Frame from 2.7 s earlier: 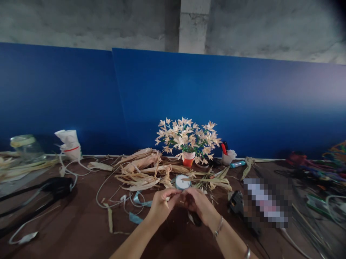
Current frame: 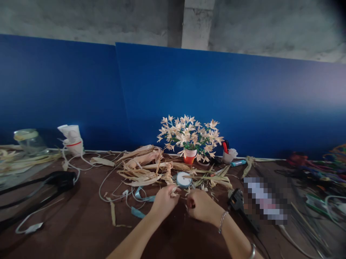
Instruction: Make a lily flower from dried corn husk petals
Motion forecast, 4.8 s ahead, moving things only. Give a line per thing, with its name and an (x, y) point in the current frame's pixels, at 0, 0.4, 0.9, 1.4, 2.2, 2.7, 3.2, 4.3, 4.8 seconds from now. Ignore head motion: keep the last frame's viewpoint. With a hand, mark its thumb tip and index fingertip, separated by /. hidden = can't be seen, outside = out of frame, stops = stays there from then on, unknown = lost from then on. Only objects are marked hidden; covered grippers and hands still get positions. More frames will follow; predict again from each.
left hand: (175, 197)/(180, 194) (179, 200)/(184, 202) (178, 195)/(182, 197) (176, 193)/(178, 198) (172, 186)/(173, 193) (177, 187)/(177, 191) (183, 195)/(186, 190) (173, 191)/(175, 195) (172, 195)/(173, 197)
right hand: (193, 209)/(190, 209) (189, 200)/(186, 200) (187, 194)/(184, 196) (188, 190)/(187, 194) (187, 193)/(183, 197) (195, 210)/(193, 212) (189, 197)/(188, 200) (196, 185)/(194, 188) (197, 192)/(194, 193)

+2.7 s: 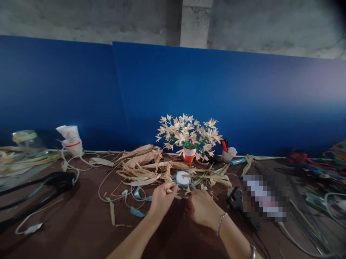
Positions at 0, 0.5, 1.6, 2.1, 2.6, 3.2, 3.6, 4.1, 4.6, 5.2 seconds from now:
black hot glue gun: (238, 201) (238, 201) (238, 201) (238, 201) (238, 201) (238, 201) (238, 201) (236, 200) (201, 188) (193, 193)
lily stem with trailing teal tape: (137, 212) (137, 212) (137, 212) (137, 212) (163, 207) (167, 205) (167, 203) (170, 208) (169, 210) (169, 211)
left hand: (176, 186)/(177, 190) (182, 194)/(186, 189) (173, 190)/(174, 194) (171, 195)/(172, 196) (176, 193)/(177, 186) (176, 183)/(178, 181) (176, 184)/(176, 186) (180, 188)/(180, 189) (179, 186)/(180, 187) (178, 186)/(179, 187)
right hand: (194, 209)/(192, 211) (189, 196)/(187, 199) (195, 184)/(193, 187) (196, 191)/(193, 192) (206, 187)/(204, 189) (209, 204)/(205, 195) (204, 202)/(202, 198) (245, 213)/(244, 204) (202, 189)/(202, 189) (194, 196)/(192, 195)

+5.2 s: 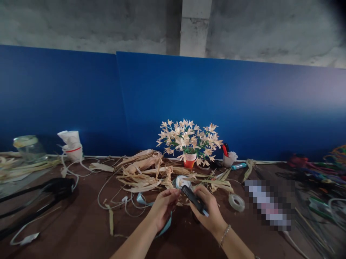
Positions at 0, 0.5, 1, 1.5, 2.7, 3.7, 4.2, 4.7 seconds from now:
black hot glue gun: (194, 199) (194, 200) (194, 200) (194, 200) (194, 202) (194, 201) (195, 202) (214, 184)
right hand: (195, 202)/(193, 201) (195, 203)/(193, 201) (195, 204)/(193, 201) (195, 203)/(194, 203) (196, 204)/(195, 205) (197, 204)/(195, 204) (197, 205)/(196, 206) (216, 194)/(216, 189)

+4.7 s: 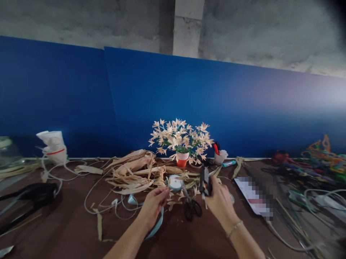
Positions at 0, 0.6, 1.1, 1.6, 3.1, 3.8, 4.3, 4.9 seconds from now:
black hot glue gun: (205, 182) (223, 201) stops
left hand: (171, 190)/(170, 190) (169, 189)/(169, 189) (167, 187)/(168, 189) (171, 190)/(170, 193) (173, 193)/(171, 197) stops
right hand: (207, 191)/(207, 187) (225, 207)/(227, 203) (173, 204)/(173, 202) (180, 188)/(177, 190) (180, 187)/(179, 189) (177, 187)/(178, 190) (177, 187)/(178, 191) (177, 189)/(178, 188)

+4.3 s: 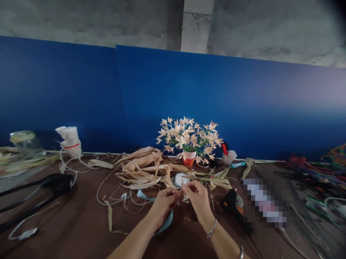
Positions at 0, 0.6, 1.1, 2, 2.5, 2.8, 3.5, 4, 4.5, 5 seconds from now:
black hot glue gun: (232, 204) (232, 204) (232, 204) (232, 204) (232, 204) (232, 204) (231, 201) (230, 200) (189, 197) (189, 198)
lily stem with trailing teal tape: (170, 217) (170, 217) (170, 218) (169, 218) (177, 195) (169, 218) stops
right hand: (184, 185)/(185, 189) (184, 188)/(185, 186) (196, 189)/(195, 191) (182, 191)/(183, 195) (183, 193)/(183, 195) (189, 194)/(188, 191) (215, 189)/(217, 196) (238, 211)/(236, 200) (191, 201)/(191, 203) (192, 202)/(190, 202)

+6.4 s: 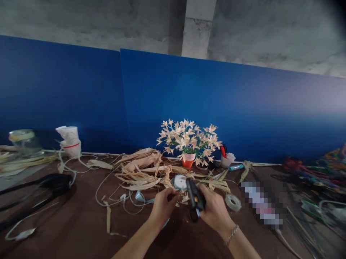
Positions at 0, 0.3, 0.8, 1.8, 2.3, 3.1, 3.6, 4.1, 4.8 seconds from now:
black hot glue gun: (195, 196) (229, 200) (236, 206) stops
lily stem with trailing teal tape: (167, 222) (169, 211) (168, 212) (168, 218) (168, 216) (179, 194) (170, 217) (179, 194) (168, 217)
small corn husk petal: hidden hidden (185, 202) (182, 189) (180, 192) (182, 192) (178, 189) stops
left hand: (179, 195)/(178, 197) (176, 188)/(175, 191) (174, 187)/(173, 190) (181, 192)/(179, 196) (180, 192)/(177, 196) (180, 194)/(180, 196) (177, 189)/(177, 192) (179, 193)/(180, 195) (179, 192)/(178, 194)
right hand: (201, 207)/(198, 199) (233, 211)/(232, 206) (195, 201)/(193, 206) (183, 193)/(185, 191) (186, 196)/(182, 195) (184, 195)/(183, 199) (184, 194)/(182, 197) (185, 196)/(184, 199) (184, 194)/(182, 196)

